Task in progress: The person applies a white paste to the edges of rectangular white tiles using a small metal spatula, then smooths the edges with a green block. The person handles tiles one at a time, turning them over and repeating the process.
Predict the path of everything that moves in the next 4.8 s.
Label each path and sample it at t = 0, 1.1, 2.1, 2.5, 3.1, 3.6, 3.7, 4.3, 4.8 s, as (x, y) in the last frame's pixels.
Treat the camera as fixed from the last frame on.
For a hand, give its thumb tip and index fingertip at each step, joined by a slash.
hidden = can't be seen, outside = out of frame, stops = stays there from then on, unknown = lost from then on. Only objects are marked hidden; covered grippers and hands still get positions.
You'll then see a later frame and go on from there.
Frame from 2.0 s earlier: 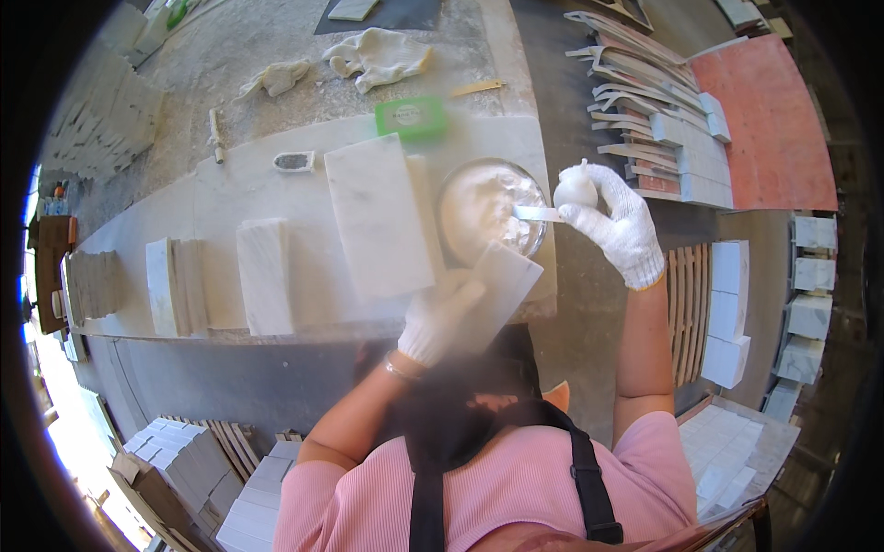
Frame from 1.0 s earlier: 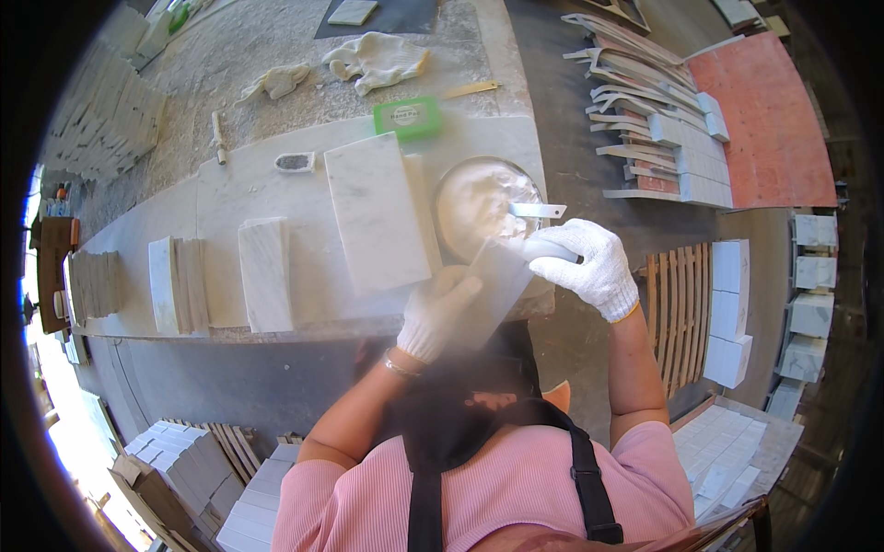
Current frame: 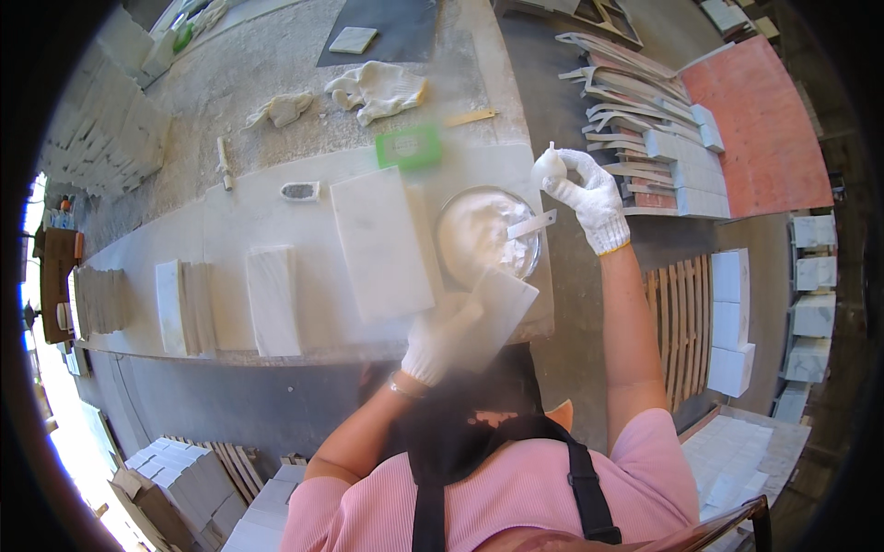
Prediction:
white rectangular marble tile: (490, 317) (489, 325) (485, 300) (501, 329) (500, 296) (524, 307) (526, 286) (524, 310) (521, 303)
small metal spatula blade: (532, 224) (524, 237) (529, 238) (536, 255) (524, 238) (592, 294) (585, 303) (570, 324) (549, 342)
small white squeeze bottle: (550, 167) (508, 161) stops
left hand: (475, 309)/(474, 307) (474, 308)/(477, 311) (480, 295)/(509, 309) (487, 310)/(488, 308) (483, 285)/(485, 283) (529, 299)/(516, 291) (531, 298)/(518, 289) (506, 337)/(525, 304) (520, 314)/(535, 286)
right hand: (544, 180)/(546, 159) (546, 232)/(544, 218) (559, 241)/(559, 219) (554, 268)/(555, 247) (539, 247)/(538, 233) (585, 297)/(582, 292) (576, 307)/(572, 303) (556, 329)/(552, 326) (540, 345)/(535, 340)

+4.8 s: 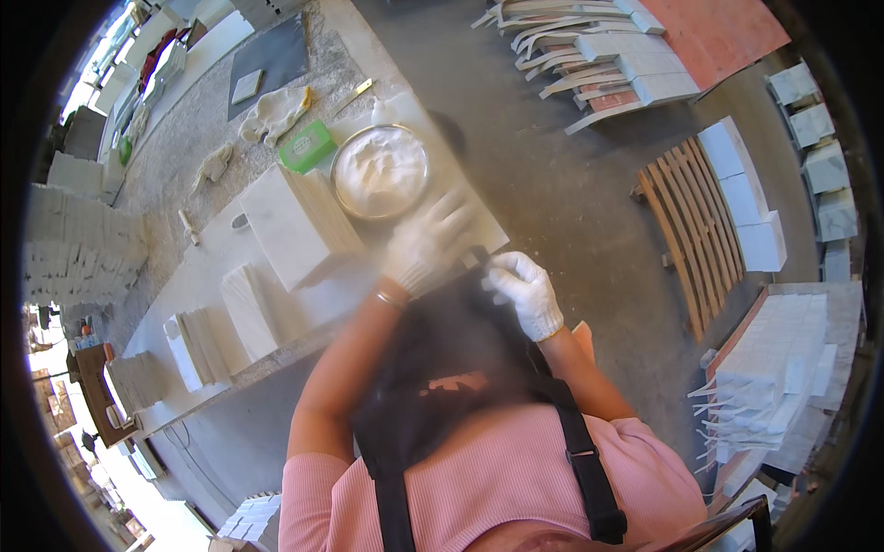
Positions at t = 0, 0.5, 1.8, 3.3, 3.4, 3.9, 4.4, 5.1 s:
white rectangular marble tile: (461, 235) (465, 242) (466, 245) (470, 239) (468, 240) (473, 220) (494, 225) (449, 234)
small metal spatula blade: (482, 257) (495, 223) (504, 221) (520, 258) (507, 260) (485, 244) (527, 252) (477, 209)
left hand: (464, 245)/(469, 213) (481, 269)/(462, 205) (482, 278)/(460, 205) (490, 322)/(492, 254) (481, 296)/(486, 233) (466, 225)/(489, 184) (489, 216)/(492, 206) (437, 234)/(443, 223)
right hand: (500, 269)/(495, 266) (521, 232)/(512, 218) (522, 235)/(516, 218) (521, 276)/(516, 268) (515, 273)/(511, 264) (500, 257)/(501, 243) (536, 261)/(537, 251) (511, 207)/(499, 193)

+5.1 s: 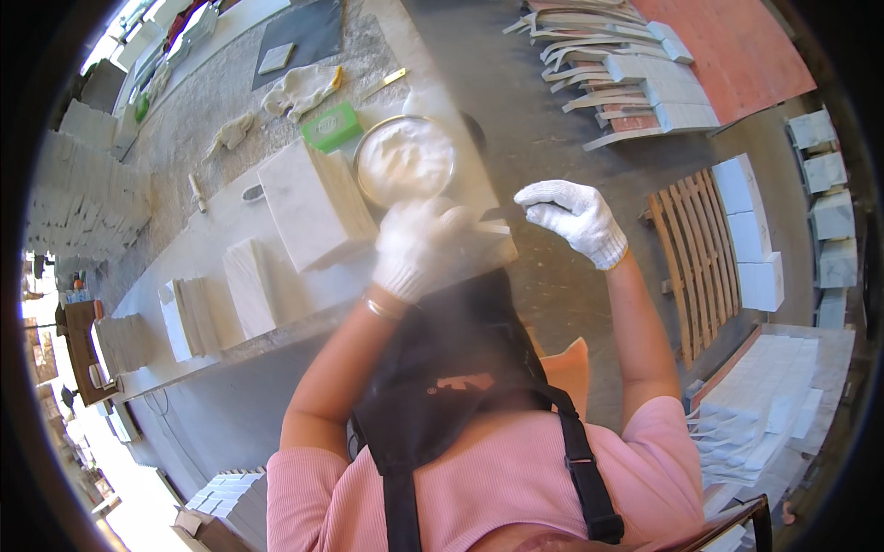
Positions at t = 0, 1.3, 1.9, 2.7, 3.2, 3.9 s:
small metal spatula blade: (499, 213) (492, 233) (493, 233) (494, 219) (508, 222) (538, 210)
right hand: (532, 215)/(522, 200) (521, 227)/(503, 220) (520, 228)/(503, 221) (525, 237)/(511, 213) (521, 243)/(514, 218) (545, 241)/(544, 217)

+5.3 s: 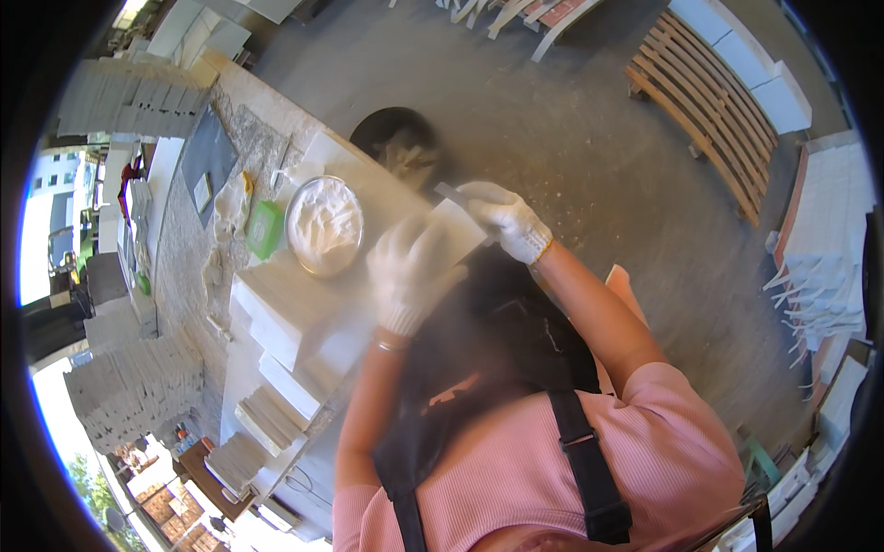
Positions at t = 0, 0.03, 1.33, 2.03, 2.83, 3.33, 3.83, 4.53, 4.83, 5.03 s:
small metal spatula blade: (453, 195) (452, 194) (466, 228) (466, 227) (470, 219) (477, 220) (465, 215) (452, 207) (467, 235) (465, 222)
right hand: (473, 207)/(458, 196) (471, 206)/(455, 194) (477, 234)/(462, 223) (484, 239)/(470, 228) (494, 239)/(480, 232) (501, 243)/(491, 235) (496, 219)/(484, 210) (485, 214)/(473, 201) (496, 234)/(483, 224) (495, 226)/(482, 214)

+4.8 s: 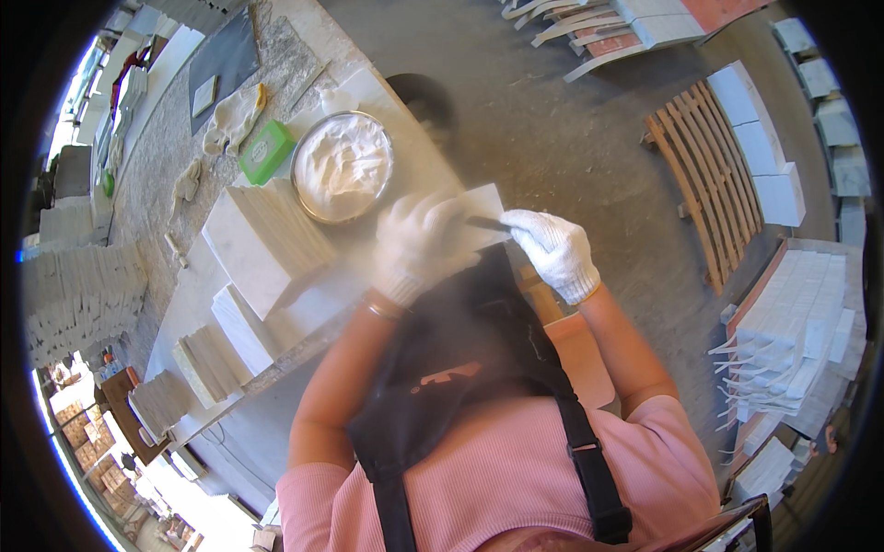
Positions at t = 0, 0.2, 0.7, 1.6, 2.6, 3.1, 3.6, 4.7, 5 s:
white rectangular marble tile: (463, 222) (462, 222) (462, 220) (463, 217) (426, 276) (434, 289) (429, 284) (422, 280) (433, 269)
small metal spatula blade: (486, 222) (486, 209) (479, 231) (493, 203) (541, 190) (462, 171) (452, 180) (423, 154) (417, 149)
green sanding block: (265, 152) (265, 152) (265, 152) (265, 152) (265, 152) (265, 152) (265, 152) (280, 147) (242, 115)
left hand: (465, 256)/(457, 203) (465, 254)/(455, 203) (468, 252)/(454, 191) (468, 251)/(454, 190) (418, 298)/(439, 236) (380, 279)/(431, 265) (402, 275)/(435, 273) (410, 276)/(419, 252) (432, 272)/(433, 247)
right hand: (514, 230)/(506, 216) (514, 222)/(506, 206) (507, 238)/(501, 222) (524, 223)/(515, 208) (548, 210)/(545, 199) (489, 202)/(489, 177) (485, 206)/(477, 183) (300, 149)/(266, 147) (267, 129)/(220, 98)

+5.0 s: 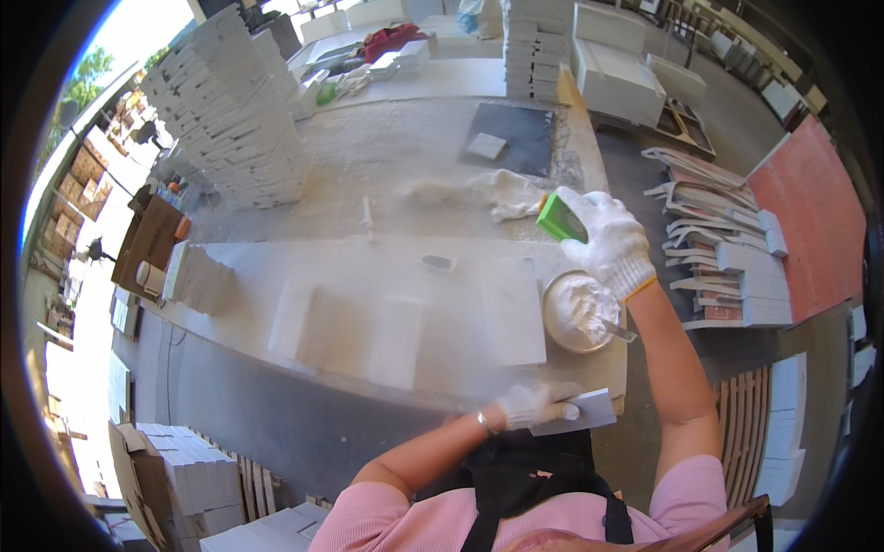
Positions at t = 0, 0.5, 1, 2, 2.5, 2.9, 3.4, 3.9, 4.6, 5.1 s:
white rectangular marble tile: (572, 411) (595, 390) (602, 389) (601, 392) (601, 391) (602, 391) (602, 391) (602, 391) (602, 392) (604, 403)
green sanding block: (562, 219) (662, 406) (643, 395) (635, 382) (637, 376) (643, 384) (634, 389) (635, 375) (628, 373) (646, 396)
left hand: (576, 413)/(577, 398) (605, 387)/(607, 371) (594, 416)/(612, 375) (591, 420)/(612, 379) (592, 418)/(613, 379) (592, 418)/(612, 379) (592, 420)/(610, 379) (593, 419)/(612, 379) (591, 420)/(610, 379) (596, 410)/(618, 407)
right hand: (571, 246)/(564, 194) (667, 411)/(672, 385) (648, 399)/(654, 374) (635, 386)/(648, 361) (637, 383)/(648, 361) (647, 383)/(655, 364) (637, 387)/(647, 369) (630, 390)/(649, 365) (627, 388)/(636, 369) (663, 403)/(647, 380)

